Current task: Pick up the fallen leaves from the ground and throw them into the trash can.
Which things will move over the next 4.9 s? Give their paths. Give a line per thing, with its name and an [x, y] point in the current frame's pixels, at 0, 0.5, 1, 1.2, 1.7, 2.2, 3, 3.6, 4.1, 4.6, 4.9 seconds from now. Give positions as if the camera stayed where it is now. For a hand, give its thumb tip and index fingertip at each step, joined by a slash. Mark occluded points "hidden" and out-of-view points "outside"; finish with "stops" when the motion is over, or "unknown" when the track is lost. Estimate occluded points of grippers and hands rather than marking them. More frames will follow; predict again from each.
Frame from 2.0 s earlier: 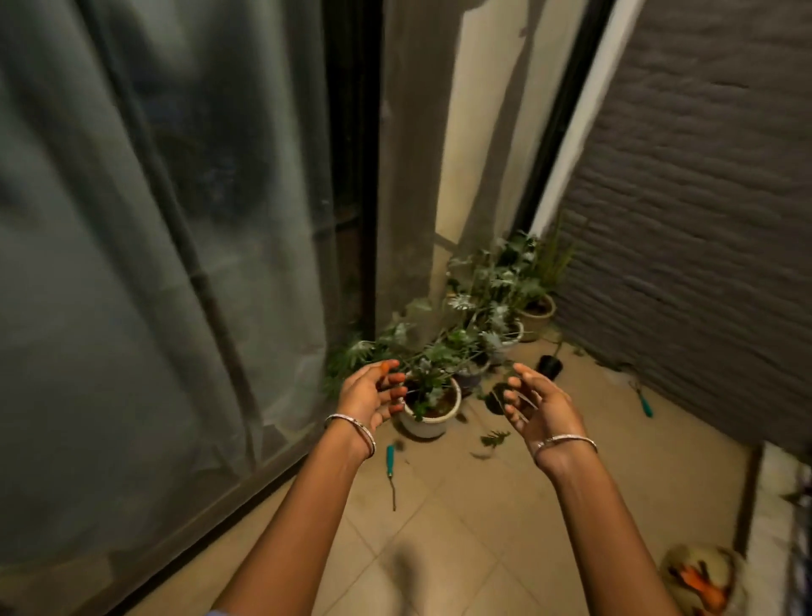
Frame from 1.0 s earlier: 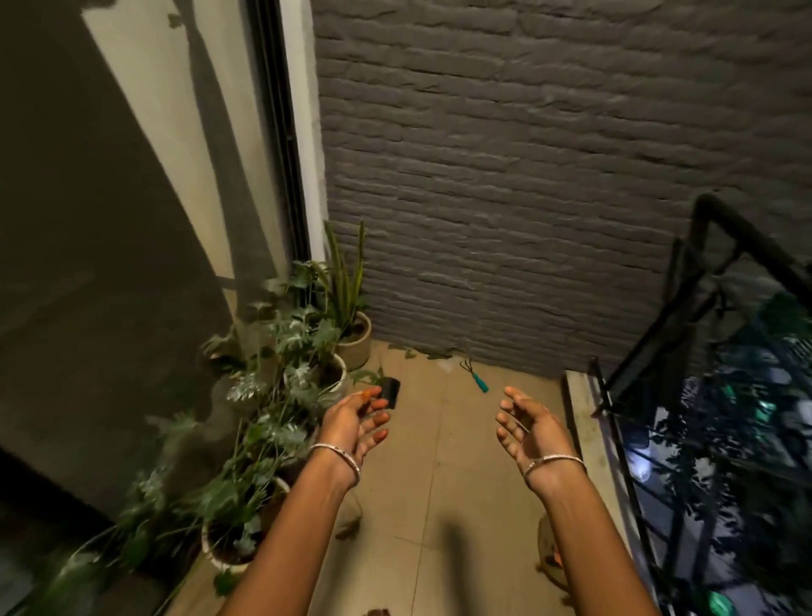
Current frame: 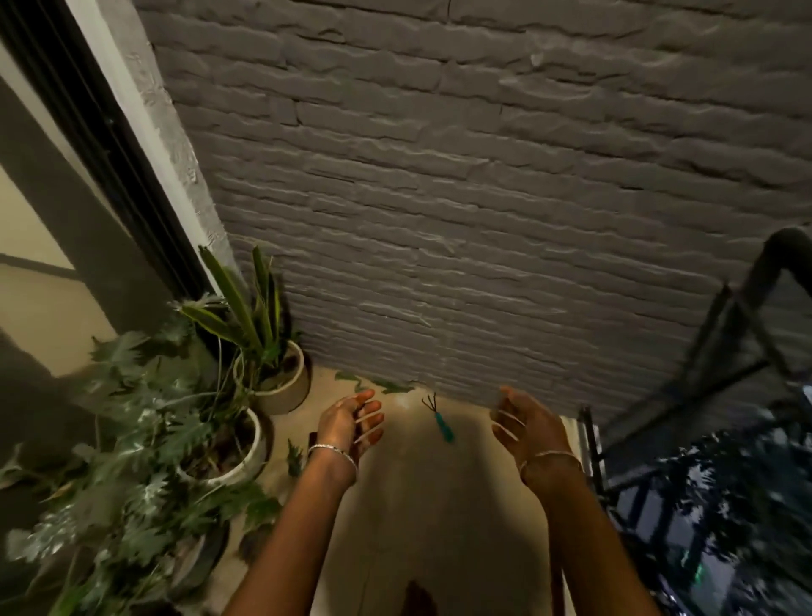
bunch of green leaves: [393, 386] [393, 386] [393, 386] [393, 386] [393, 386] [384, 392] [368, 419] [362, 418] [354, 425] [372, 425] [366, 428]
left hand: [359, 400]/[375, 395] [359, 361]/[369, 354] [365, 333]/[371, 329] [365, 354]/[369, 349] [371, 405]/[376, 399] [368, 404]/[373, 400] [361, 406]/[369, 402] [359, 400]/[364, 403] [343, 413]/[352, 414] [361, 406]/[373, 411] [357, 412]/[366, 419]
right hand: [507, 395]/[498, 390] [459, 330]/[453, 327] [428, 315]/[427, 316] [416, 343]/[414, 343] [399, 393]/[397, 382] [396, 398]/[396, 394] [376, 399]/[374, 398] [369, 398]/[368, 395] [362, 394]/[353, 387] [369, 421]/[365, 418] [386, 401]/[380, 395]

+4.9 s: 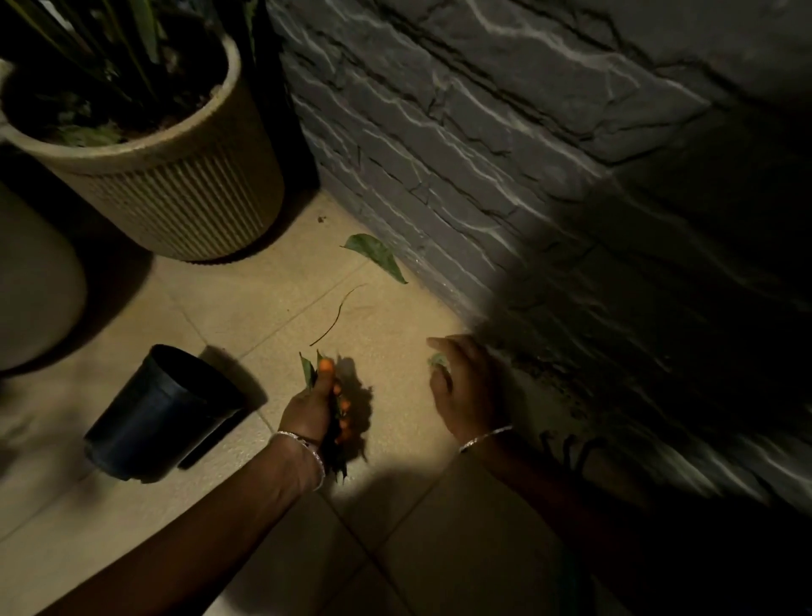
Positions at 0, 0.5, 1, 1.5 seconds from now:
bunch of green leaves: [331, 417] [308, 399] [239, 383] [212, 372]
broad green leaf: [377, 255] [377, 255] [359, 242] [368, 260]
left hand: [328, 356]/[341, 393] [303, 336]/[315, 381] [212, 305]/[233, 350] [181, 299]/[202, 343]
right hand: [435, 370]/[428, 344] [430, 357]/[424, 346] [376, 256]/[364, 241] [377, 273]/[367, 260]

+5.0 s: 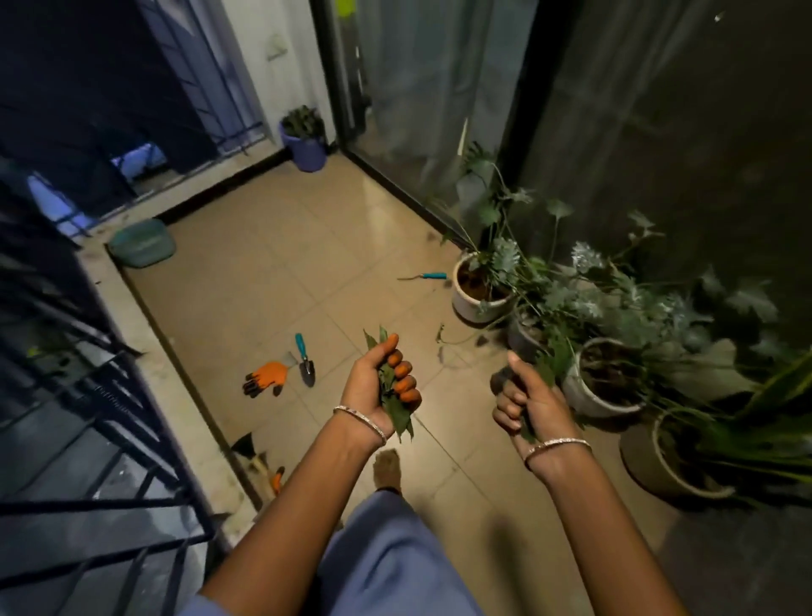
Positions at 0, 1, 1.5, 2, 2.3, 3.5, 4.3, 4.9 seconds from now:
bunch of green leaves: [390, 387] [283, 181] [280, 90] [240, 34] [225, 13] [293, 120] [297, 133] [297, 133]
broad green leaf: [529, 409] [362, 126] [340, 28] outside outside [305, 46] [300, 99] hidden
left hand: [402, 340]/[391, 366] [251, 90]/[252, 107] outside/[256, 6] outside outside [270, 69]/[278, 81] [262, 92]/[272, 103] [254, 90]/[261, 95]
right hand: [506, 357]/[524, 384] [353, 97]/[358, 105] [329, 10]/[335, 9] outside outside [304, 47]/[302, 42] [300, 97]/[296, 96] [290, 90]/[287, 91]

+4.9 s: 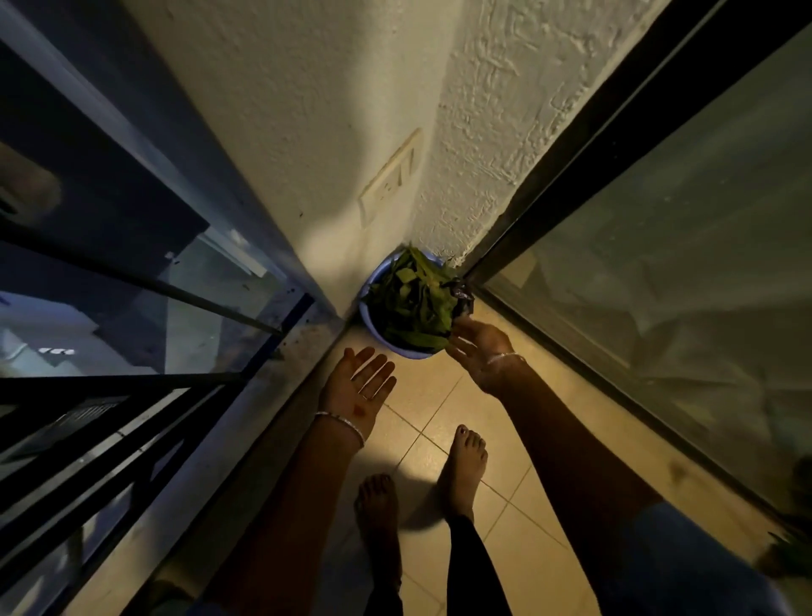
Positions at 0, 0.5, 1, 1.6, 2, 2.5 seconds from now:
left hand: [356, 350]/[377, 351] [422, 386]/[449, 386] unknown
right hand: [460, 323]/[448, 319] [679, 463]/[651, 437] unknown

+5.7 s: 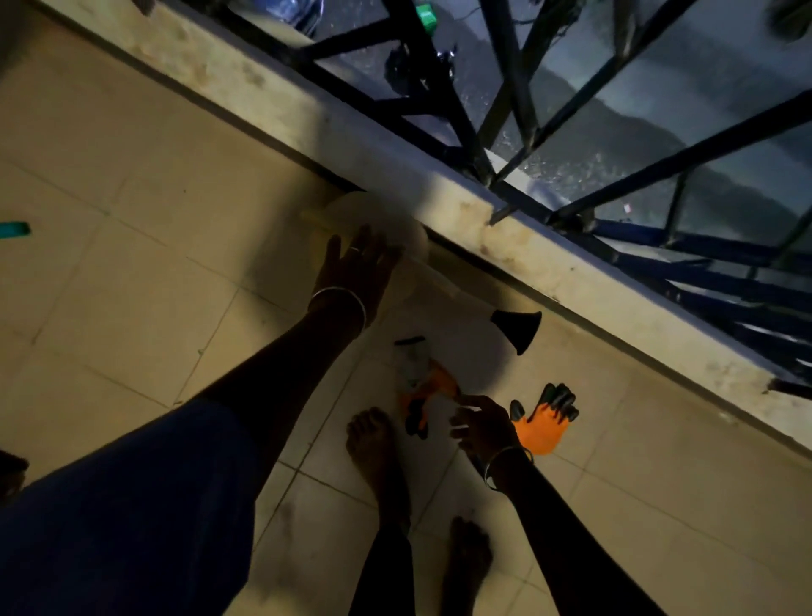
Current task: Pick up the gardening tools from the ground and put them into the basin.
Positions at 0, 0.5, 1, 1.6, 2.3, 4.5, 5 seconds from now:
yellow watering can: [368, 251] [340, 343] [458, 543] outside hidden hidden hidden
left hand: [365, 284]/[397, 236] [381, 364]/[372, 342] outside unknown

